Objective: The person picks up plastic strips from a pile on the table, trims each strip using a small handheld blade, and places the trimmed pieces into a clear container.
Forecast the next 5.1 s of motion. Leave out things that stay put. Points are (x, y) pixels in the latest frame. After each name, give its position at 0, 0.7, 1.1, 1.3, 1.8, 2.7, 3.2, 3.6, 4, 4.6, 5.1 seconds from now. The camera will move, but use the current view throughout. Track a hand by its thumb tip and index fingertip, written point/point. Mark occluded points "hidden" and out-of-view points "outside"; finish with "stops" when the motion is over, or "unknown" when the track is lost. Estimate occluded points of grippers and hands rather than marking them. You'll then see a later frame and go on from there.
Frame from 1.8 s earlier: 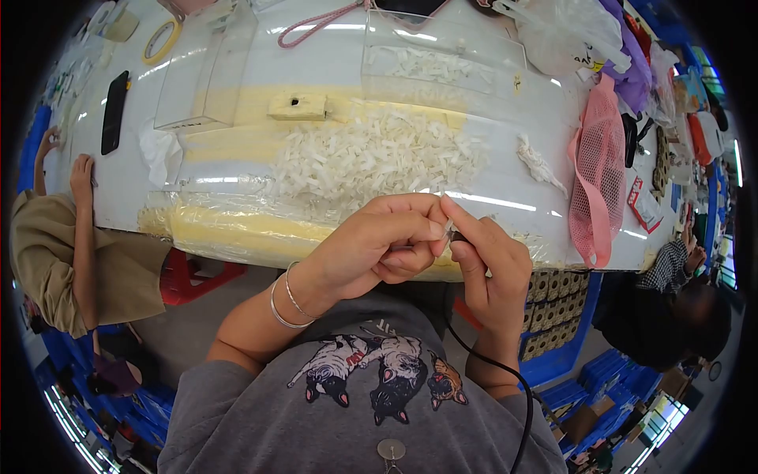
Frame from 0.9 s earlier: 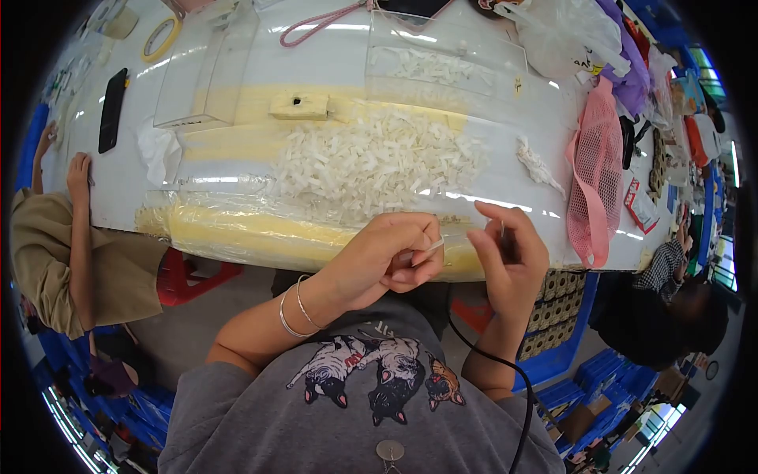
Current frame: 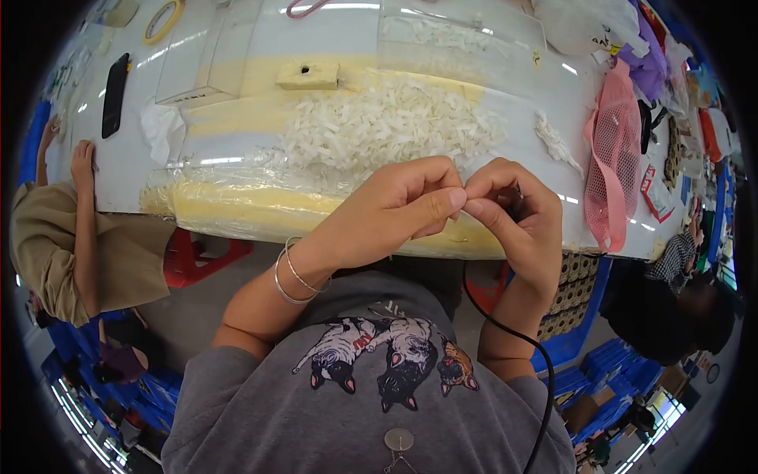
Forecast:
small metal blade: (518, 199) (472, 226) (471, 228) (471, 227) (507, 219) (471, 219) (468, 221) (469, 225) (469, 227) (471, 207) (518, 217)
white plastic strip: (463, 204) (462, 213) (464, 216) (464, 218) (472, 216) (460, 215) (461, 218) (461, 218) (460, 220) (457, 218) (470, 227)
left hand: (462, 196)/(449, 217) (445, 203)/(450, 237) (448, 206)/(448, 242) (451, 209)/(453, 246) (460, 210)/(460, 243) (450, 202)/(450, 217) (446, 209)/(463, 218) (450, 209)/(454, 215) (452, 210)/(450, 216) (451, 210)/(447, 217) (461, 225)/(457, 227)
right hand: (465, 206)/(472, 196) (464, 226)/(472, 176) (462, 232)/(464, 178) (464, 232)/(462, 178) (474, 218)/(476, 182) (466, 227)/(464, 171) (464, 233)/(456, 179) (463, 235)/(456, 180) (464, 235)/(454, 180) (467, 219)/(467, 167) (473, 209)/(473, 199)

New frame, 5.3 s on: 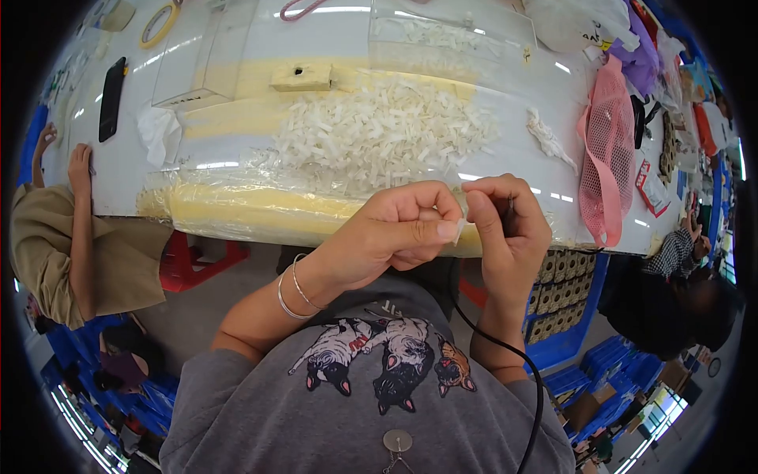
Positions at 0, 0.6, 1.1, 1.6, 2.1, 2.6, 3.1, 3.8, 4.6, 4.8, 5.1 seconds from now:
small metal blade: (509, 211) (385, 257) (384, 268) (393, 269) (397, 270) (518, 263) (525, 227) (465, 198) stops
white plastic strip: (459, 230) (307, 217) (303, 233) hidden hidden hidden hidden hidden hidden hidden hidden
white plastic strip: hidden hidden hidden hidden hidden (462, 275) (458, 214) (461, 186) stops
left hand: (449, 222)/(443, 227) (323, 178)/(308, 205) (319, 182)/(307, 220) (342, 198)/(331, 231) (357, 216)/(346, 244) (454, 280)/(441, 285) (444, 213)/(434, 234) (444, 183)/(440, 201) (446, 184)/(441, 204) unknown
right hand: (472, 200)/(473, 192) (392, 263)/(385, 248) (395, 267)/(389, 261) (402, 266)/(400, 260) (401, 274)/(402, 268) (462, 279)/(473, 270) (466, 225)/(472, 191) (459, 206)/(461, 152) stops

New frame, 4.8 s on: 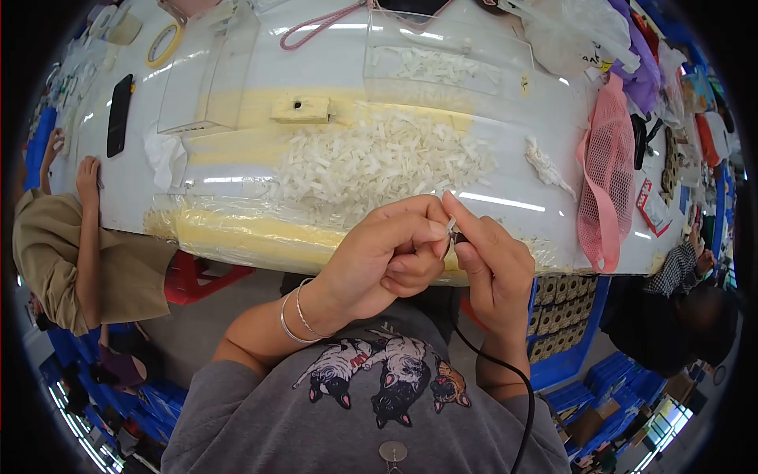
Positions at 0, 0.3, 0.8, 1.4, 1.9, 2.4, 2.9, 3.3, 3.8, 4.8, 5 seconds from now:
small metal blade: (456, 237) (456, 236) (455, 234) (519, 229) (468, 230) (492, 239) (493, 256) (467, 260) (464, 254) (502, 253) (502, 252)
white plastic strip: (451, 228) (450, 228) (448, 228) (421, 238) hidden hidden hidden hidden hidden hidden hidden
right hand: (450, 244)/(451, 195) (450, 243)/(452, 194) (452, 233)/(454, 189) (484, 224)/(492, 216) (458, 236)/(469, 225) (464, 233)/(478, 228) (470, 258)/(475, 222) (460, 261)/(464, 213) (458, 261)/(461, 211) (460, 248)/(467, 231) (463, 244)/(465, 234)

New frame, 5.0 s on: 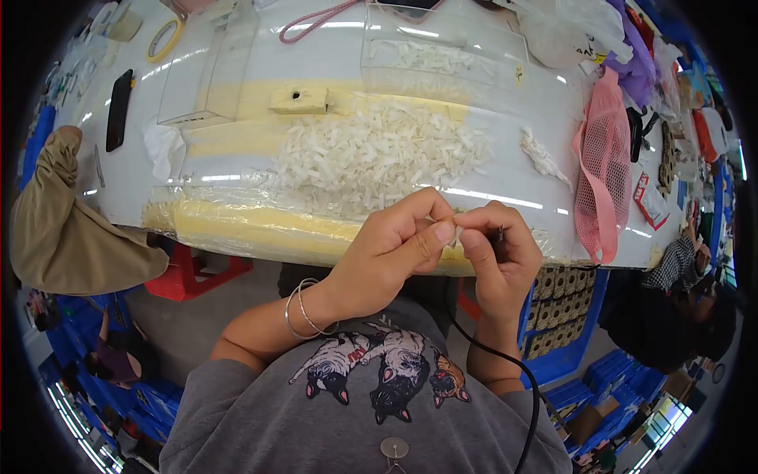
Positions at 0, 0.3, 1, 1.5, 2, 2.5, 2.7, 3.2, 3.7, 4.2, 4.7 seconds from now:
small metal blade: (499, 237) (535, 216) (507, 172) (504, 177) (509, 180) (509, 217) (503, 223) (469, 231) (466, 234) (465, 229) (470, 221)
left hand: (452, 226)/(443, 242) (472, 155)/(459, 166) (464, 72)/(488, 69) (455, 210)/(455, 221) (457, 213)/(459, 224) (454, 211)/(459, 223) (450, 214)/(454, 223) (447, 210)/(449, 228) (446, 213)/(448, 226) stops
right hand: (459, 229)/(462, 219) (501, 201)/(503, 194) (489, 176)/(499, 170) (495, 179)/(503, 174) (495, 179)/(500, 172) (468, 207)/(479, 203) (465, 216)/(478, 210) (466, 235)/(472, 181) (463, 236)/(464, 185) (461, 232)/(463, 182) (464, 223)/(470, 176)

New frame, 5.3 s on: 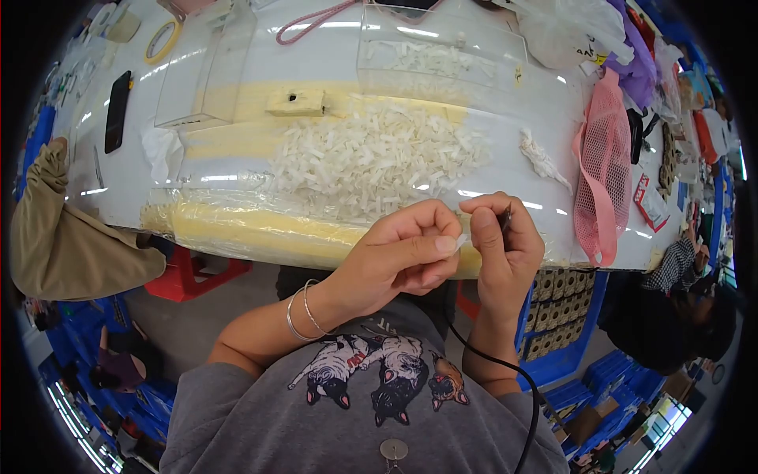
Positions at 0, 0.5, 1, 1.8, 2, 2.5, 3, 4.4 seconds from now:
small metal blade: (507, 218) (485, 178) (474, 166) (466, 214) (456, 222) (453, 229) (452, 233) (479, 187)
white plastic strip: hidden hidden hidden (443, 210) (448, 213) (446, 220) (444, 221) (407, 241)
left hand: (445, 240)/(445, 245) (417, 248)/(402, 241) (423, 222)/(428, 229) (426, 198)/(432, 210) (428, 204)/(434, 216) (429, 211)/(435, 223) (432, 211)/(432, 223) (412, 219)/(402, 232)
right hand: (474, 212)/(472, 204) (463, 184)/(474, 181) (461, 175)/(468, 169) (455, 219)/(456, 174) (452, 224)/(453, 174) (450, 234)/(448, 184) (450, 236)/(447, 186) (458, 183)/(466, 171)

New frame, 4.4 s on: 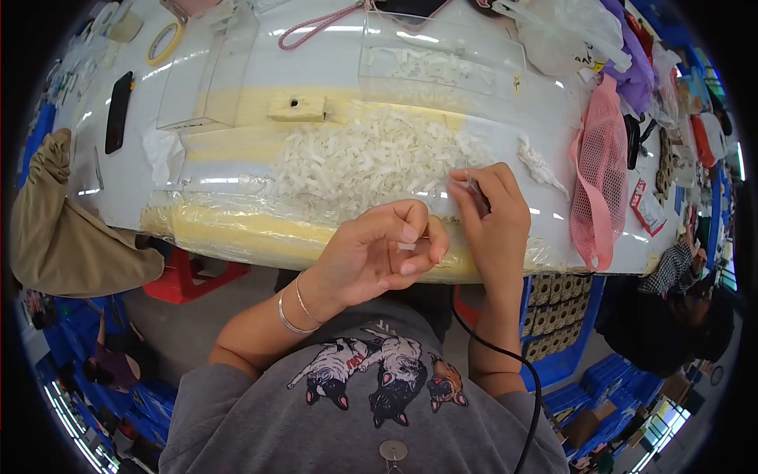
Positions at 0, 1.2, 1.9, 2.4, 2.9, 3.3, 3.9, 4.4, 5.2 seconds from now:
small metal blade: (477, 193) (473, 208) (447, 219) (466, 233) (493, 236) (454, 233) (441, 231) (440, 237) (436, 236)
white plastic strip: (457, 182) (442, 224) (436, 202) (441, 214) (446, 228) (431, 221) (432, 229) stops
left hand: (412, 225)/(401, 238) (431, 219)/(429, 230) (419, 189)/(423, 211) (427, 205)/(430, 227) (426, 222)/(440, 240) (415, 220)/(418, 236) (418, 217)/(422, 232) (414, 215)/(414, 231) (412, 218)/(413, 232)
right hand: (456, 189)/(465, 178) (456, 210)/(446, 218) (442, 222)/(450, 173) (442, 234)/(445, 187) (451, 217)/(447, 211) (451, 240)/(442, 176) (433, 239)/(437, 187) (433, 240)/(434, 190) (429, 237)/(431, 187)

